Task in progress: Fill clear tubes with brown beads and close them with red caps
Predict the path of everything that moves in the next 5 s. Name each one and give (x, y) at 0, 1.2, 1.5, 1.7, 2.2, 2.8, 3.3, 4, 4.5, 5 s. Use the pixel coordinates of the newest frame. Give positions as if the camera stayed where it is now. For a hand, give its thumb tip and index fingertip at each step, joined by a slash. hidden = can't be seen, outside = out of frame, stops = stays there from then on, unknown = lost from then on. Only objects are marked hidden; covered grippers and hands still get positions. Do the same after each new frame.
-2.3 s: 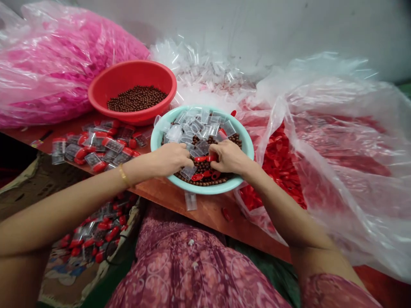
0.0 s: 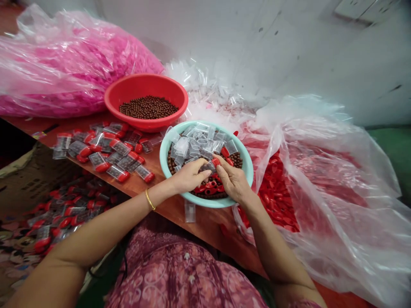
clear plastic tube: (208, 168) (208, 175) (210, 184) (210, 187) (115, 183) hidden hidden hidden hidden hidden
red cap: (216, 163) (217, 174) (218, 183) (216, 186) (124, 176) hidden hidden hidden hidden hidden
clear plastic tube: hidden hidden hidden hidden hidden hidden hidden (224, 161) (215, 164) (208, 170)
red cap: hidden hidden hidden hidden hidden hidden (225, 152) (252, 141) (222, 155) (214, 167)
left hand: (211, 172)/(211, 172) (213, 185)/(209, 181) (210, 190)/(206, 186) (210, 191)/(206, 186) (130, 181)/(124, 183) (204, 168)/(204, 169) (206, 174)/(203, 175) (224, 170)/(228, 162) (218, 171)/(218, 165) (210, 177)/(208, 174)
right hand: (218, 167)/(211, 155) (230, 155)/(218, 160) (217, 150)/(200, 150) (211, 153)/(196, 150) (226, 168)/(224, 168) (210, 177)/(213, 171) (228, 159)/(225, 159) (245, 145)/(244, 149) (229, 161)/(218, 150) (220, 177)/(210, 160)

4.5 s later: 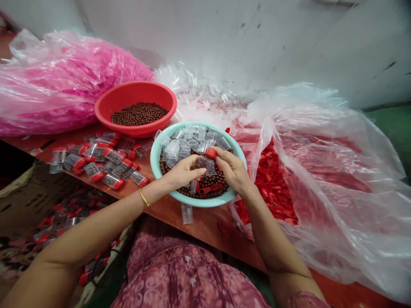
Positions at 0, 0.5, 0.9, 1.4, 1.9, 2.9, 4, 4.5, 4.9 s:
clear plastic tube: (204, 163) (198, 170) (200, 179) (192, 182) hidden hidden hidden hidden hidden
red cap: (211, 154) (204, 166) (208, 178) (200, 178) hidden hidden hidden hidden hidden
clear plastic tube: hidden hidden hidden hidden hidden hidden (203, 164) (201, 169) (203, 176)
red cap: hidden hidden hidden hidden (219, 155) (232, 143) (215, 156) (205, 161) (207, 171)
left hand: (207, 170)/(208, 164) (201, 177)/(198, 175) (204, 187)/(201, 185) (197, 185)/(191, 184) (126, 178)/(121, 179) (208, 171)/(207, 171) (214, 171)/(210, 165) (208, 178)/(207, 170) (208, 182)/(204, 180)
right hand: (217, 159)/(207, 149) (209, 176)/(199, 161) (211, 154)/(195, 145) (232, 136)/(200, 138) (218, 160)/(224, 160) (227, 145)/(225, 151) (219, 158)/(209, 155) (209, 163)/(200, 160) (208, 176)/(202, 166)

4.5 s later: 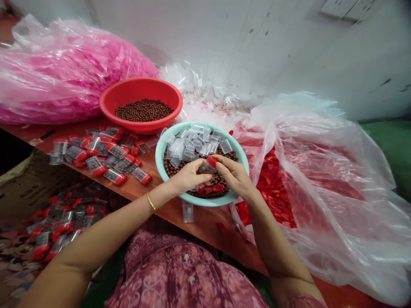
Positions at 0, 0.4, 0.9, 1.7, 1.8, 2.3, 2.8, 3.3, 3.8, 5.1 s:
clear plastic tube: (206, 169) (207, 176) (209, 182) (205, 177) (206, 177) (207, 177) (205, 180) (209, 183) (209, 187) hidden
red cap: (211, 161) (212, 171) (215, 179) (209, 173) (210, 174) (210, 173) (208, 176) (213, 180) (213, 185) hidden
left hand: (212, 177)/(212, 170) (212, 181)/(208, 180) (208, 188)/(209, 184) (209, 187)/(209, 183) (207, 189)/(208, 185) (208, 186)/(207, 187) (207, 187)/(204, 187) (211, 190)/(208, 190) (210, 192)/(208, 189) (199, 165)/(187, 164)
right hand: (215, 163)/(205, 159) (212, 176)/(206, 165) (215, 185)/(210, 168) (215, 179)/(202, 162) (214, 185)/(201, 164) (216, 187)/(201, 164) (211, 188)/(202, 163) (229, 148)/(207, 149) (213, 146)/(194, 141) (222, 153)/(222, 158)

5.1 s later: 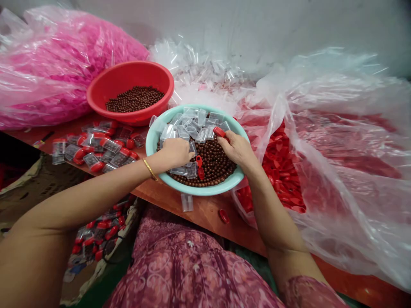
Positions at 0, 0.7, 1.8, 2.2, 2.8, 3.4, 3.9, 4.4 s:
red cap: (220, 132) (228, 127) (212, 147) (211, 137) (200, 142) (204, 142) stops
left hand: (195, 153)/(183, 153) (202, 152)/(202, 156) (205, 162)/(203, 156) (203, 158)/(200, 154) (199, 156)/(195, 157) stops
right hand: (219, 138)/(220, 144) (225, 133)/(228, 140) (205, 154)/(202, 146) (206, 144)/(210, 141) (206, 152)/(197, 138) (208, 150)/(201, 139) (200, 146)/(200, 142) (204, 143)/(203, 144)

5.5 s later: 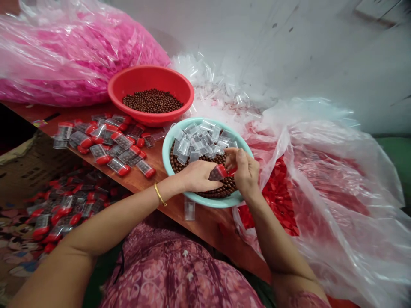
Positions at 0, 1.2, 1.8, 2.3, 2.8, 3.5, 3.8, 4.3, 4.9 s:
clear plastic tube: (215, 174) (99, 192) hidden hidden hidden hidden hidden hidden hidden
red cap: (222, 170) (104, 182) hidden hidden hidden hidden hidden hidden hidden
clear plastic tube: hidden hidden hidden hidden (223, 164) (220, 160) (218, 158) (209, 162) (214, 169)
red cap: (208, 183) (208, 183) (221, 156) (226, 150) (243, 144) (241, 157) (240, 157) (234, 153) (230, 169)
left hand: (220, 184)/(216, 181) (116, 189)/(111, 190) (219, 190)/(203, 181) (204, 179)/(200, 179) (223, 174)/(227, 171) (229, 170)/(224, 163) (223, 163)/(220, 160) (212, 169)/(212, 166) (218, 180)/(215, 175)
right hand: (241, 150)/(222, 152) (215, 183)/(205, 178) (222, 159)/(217, 159) (226, 154)/(220, 154) (240, 145)/(231, 141) (229, 161)/(226, 157) (224, 159)/(232, 163) (225, 159)/(223, 157) (220, 173)/(223, 171)

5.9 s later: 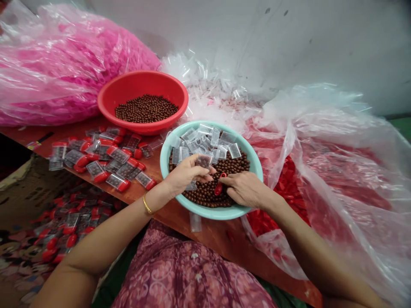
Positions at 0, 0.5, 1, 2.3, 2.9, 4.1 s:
clear plastic tube: (203, 162) (201, 164) (207, 169) (211, 175) (211, 189) hidden
red cap: (222, 178) (221, 178) (221, 171) (217, 170) (214, 187) hidden
left hand: (208, 170)/(210, 163) (198, 154)/(212, 158) (210, 178)/(213, 172) (219, 184)/(208, 185) (211, 196)/(206, 196) (200, 188)/(199, 188)
right hand: (225, 185)/(222, 186) (218, 180)/(222, 174) (219, 176)/(215, 172) (227, 159)/(213, 160) (210, 163)/(193, 146) (204, 187)/(205, 184)

